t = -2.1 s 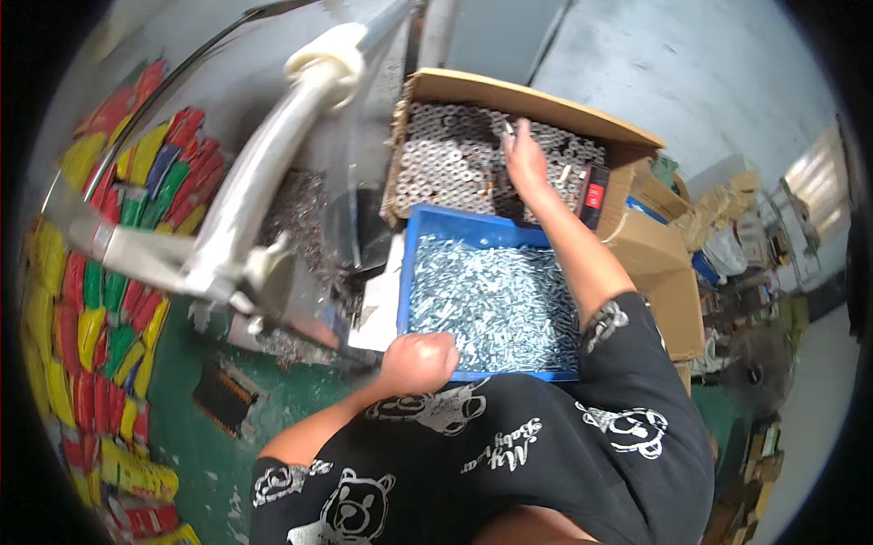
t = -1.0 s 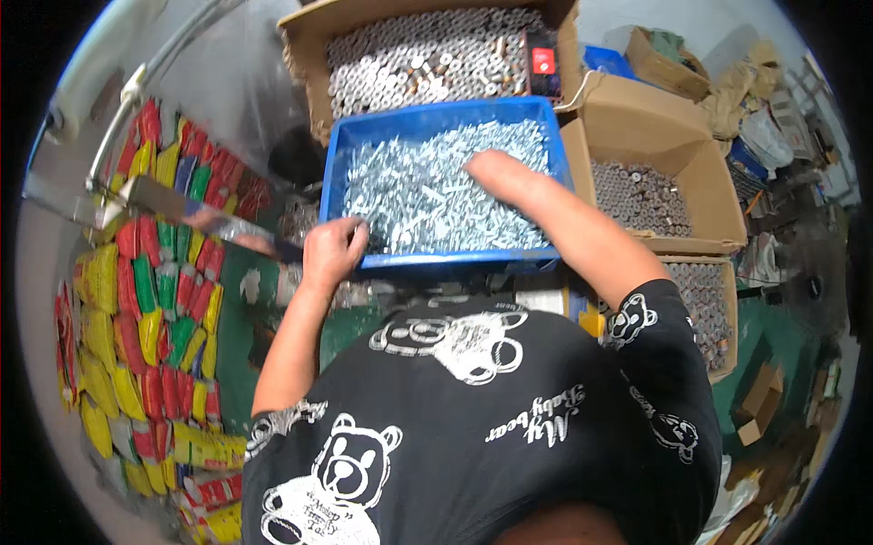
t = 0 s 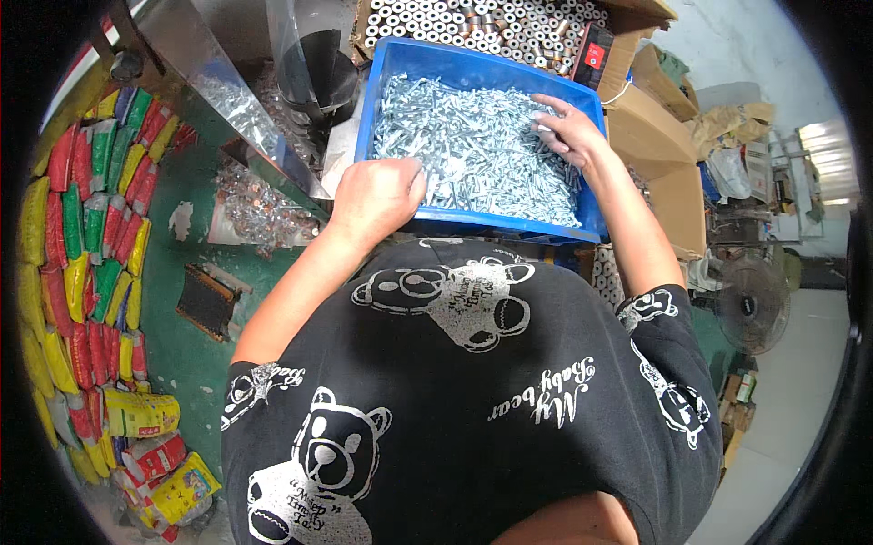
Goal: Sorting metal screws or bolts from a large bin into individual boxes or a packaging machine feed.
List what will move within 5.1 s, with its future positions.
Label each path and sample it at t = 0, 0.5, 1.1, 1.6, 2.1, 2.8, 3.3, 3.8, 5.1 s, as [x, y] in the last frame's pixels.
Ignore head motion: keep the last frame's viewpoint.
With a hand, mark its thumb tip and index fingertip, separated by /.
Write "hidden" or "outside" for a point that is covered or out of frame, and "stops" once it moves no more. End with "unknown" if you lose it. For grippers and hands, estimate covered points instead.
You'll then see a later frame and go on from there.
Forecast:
handful of silver screws: [548, 134] [520, 139] hidden hidden hidden hidden hidden hidden hidden
left hand: [419, 175]/[407, 182] [434, 190]/[421, 195] [417, 183]/[406, 188] [394, 163]/[388, 155] [399, 170]/[393, 166] [376, 185]/[374, 184] [404, 185]/[403, 181] [413, 181]/[402, 190] [424, 185]/[412, 193]
right hand: [537, 117]/[529, 104] [504, 137]/[507, 132] [526, 103]/[514, 95] [647, 313]/[648, 308] [647, 308]/[651, 301] [598, 226]/[603, 228] [606, 214]/[609, 216] [526, 60]/[536, 57] [499, 68]/[520, 67]

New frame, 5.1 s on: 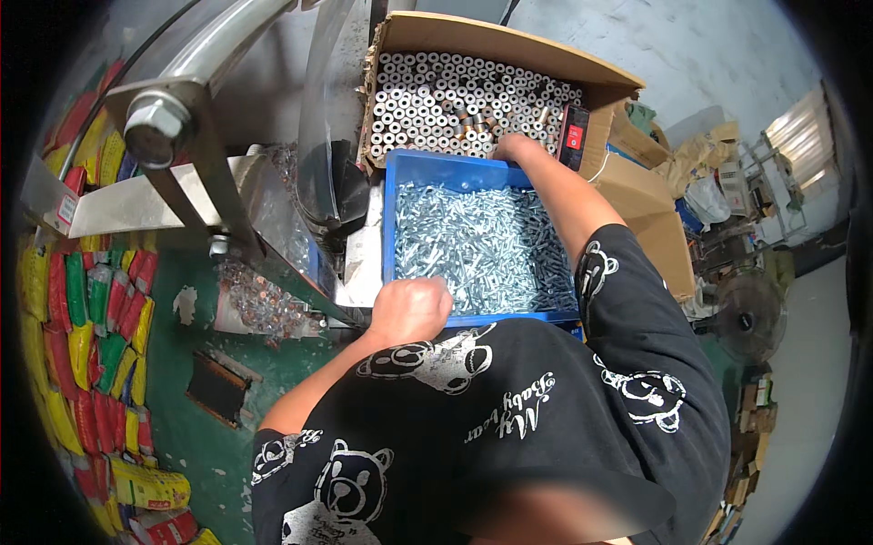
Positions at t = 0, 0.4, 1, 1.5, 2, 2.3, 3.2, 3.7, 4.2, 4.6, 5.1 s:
handful of metal cylindrical spacers: hidden hidden [498, 135] [365, 158] hidden hidden hidden hidden hidden hidden hidden
left hand: [441, 294]/[432, 302] [441, 294]/[431, 302] [439, 294]/[427, 302] [441, 291]/[431, 300] [427, 285]/[420, 284] [422, 286]/[415, 281] [432, 284]/[422, 291] [453, 292]/[444, 295] [451, 297]/[442, 300] [445, 293]/[437, 298] [409, 279]/[404, 271]
right hand: [484, 161]/[502, 156] [481, 166]/[495, 167] [493, 120]/[489, 128] [351, 134]/[349, 152] [499, 244]/[487, 221] [495, 242]/[482, 234] [474, 198]/[470, 196] [482, 209]/[486, 206] [452, 190]/[460, 204] [437, 162]/[423, 152] [662, 330]/[656, 328]

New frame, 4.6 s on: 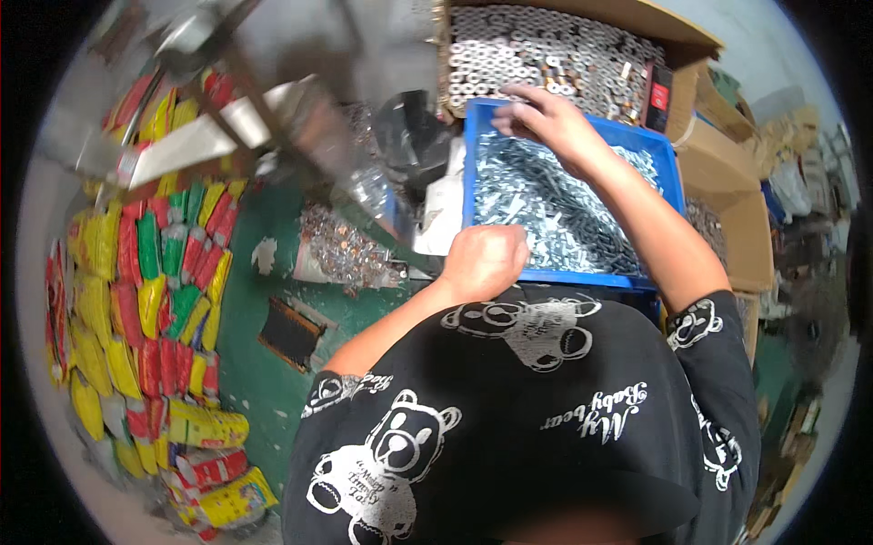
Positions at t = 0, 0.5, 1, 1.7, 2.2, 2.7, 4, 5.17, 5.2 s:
handful of metal cylindrical spacers: hidden hidden [733, 339] [719, 232] [686, 140] [607, 110] hidden hidden hidden
left hand: [524, 244]/[515, 249] [488, 226]/[483, 218] [495, 231]/[489, 228] [485, 241]/[482, 238] [504, 245]/[502, 243] [517, 247]/[506, 253] [514, 238]/[503, 245] [508, 231]/[496, 236] [509, 232]/[497, 237]
right hand: [519, 107]/[505, 97] [736, 324]/[730, 321] [739, 324]/[734, 319] [669, 242]/[670, 233] [671, 119]/[666, 127] [616, 119]/[615, 116] [543, 157]/[533, 137] [607, 170]/[606, 176] [604, 167]/[603, 174]

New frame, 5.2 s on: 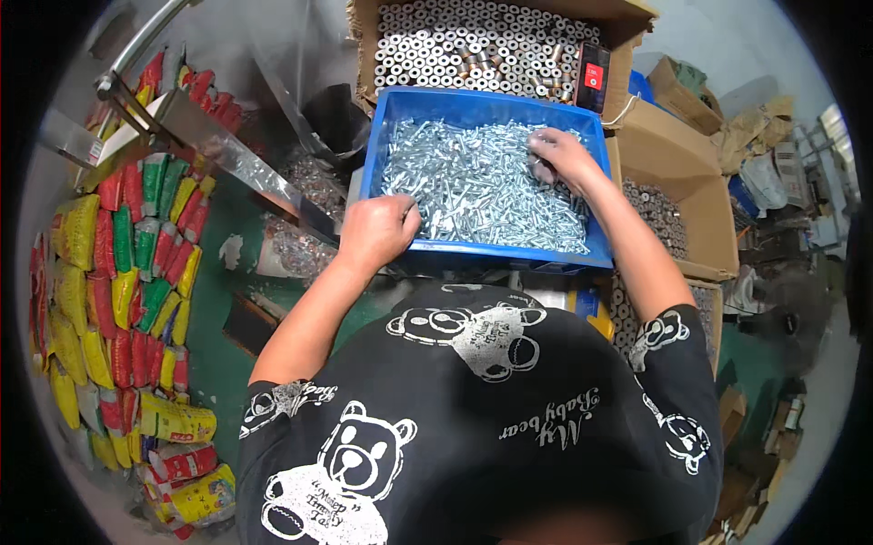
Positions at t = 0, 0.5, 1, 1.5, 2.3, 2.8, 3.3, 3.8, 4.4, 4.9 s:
handful of silver screws: [540, 159] [493, 129] hidden hidden hidden hidden hidden hidden hidden hidden
handful of metal cylindrical spacers: hidden hidden hidden hidden hidden hidden hidden [583, 100] [462, 63] [366, 92]
left hand: [413, 208]/[404, 215] [431, 219]/[424, 223] [428, 222]/[420, 227] [415, 215]/[409, 219] [396, 207]/[391, 207] [384, 216]/[383, 214] [388, 223]/[390, 221] [408, 221]/[405, 220] [424, 225]/[414, 230] [419, 213]/[412, 219]
right hand: [526, 146]/[526, 154] [485, 130]/[490, 125] [381, 101]/[387, 100] [576, 146]/[567, 140] [680, 338]/[684, 329] [645, 214]/[646, 215] [613, 269]/[614, 266] [589, 93]/[582, 88] [466, 74]/[455, 59] [361, 103]/[362, 89]

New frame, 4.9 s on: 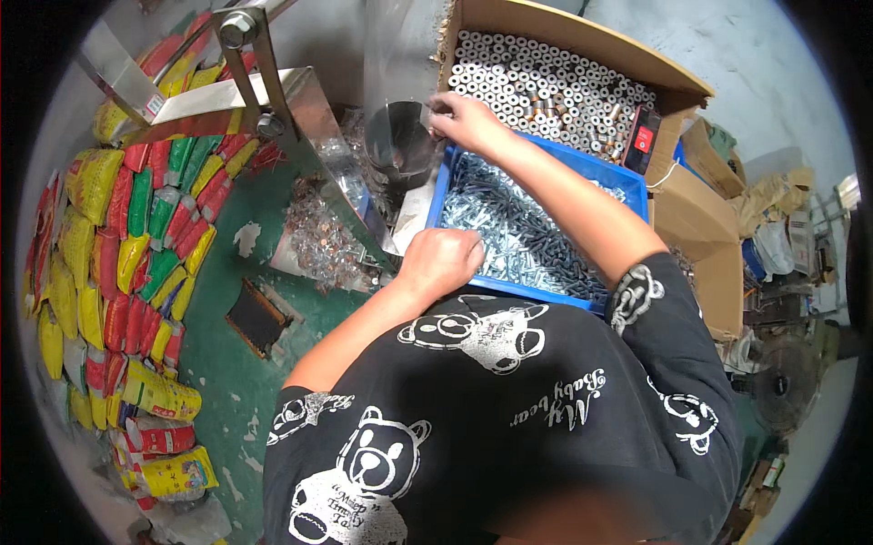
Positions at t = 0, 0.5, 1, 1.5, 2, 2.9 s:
handful of silver screws: hidden hidden hidden [567, 220] [525, 154] [513, 156]
left hand: [477, 247]/[468, 252] [607, 540]/outside unknown
right hand: [430, 126]/[430, 111] [565, 242]/[558, 218] [555, 238]/[548, 219] [567, 230]/[565, 221] [518, 158]/[518, 159] [511, 160]/[516, 154]

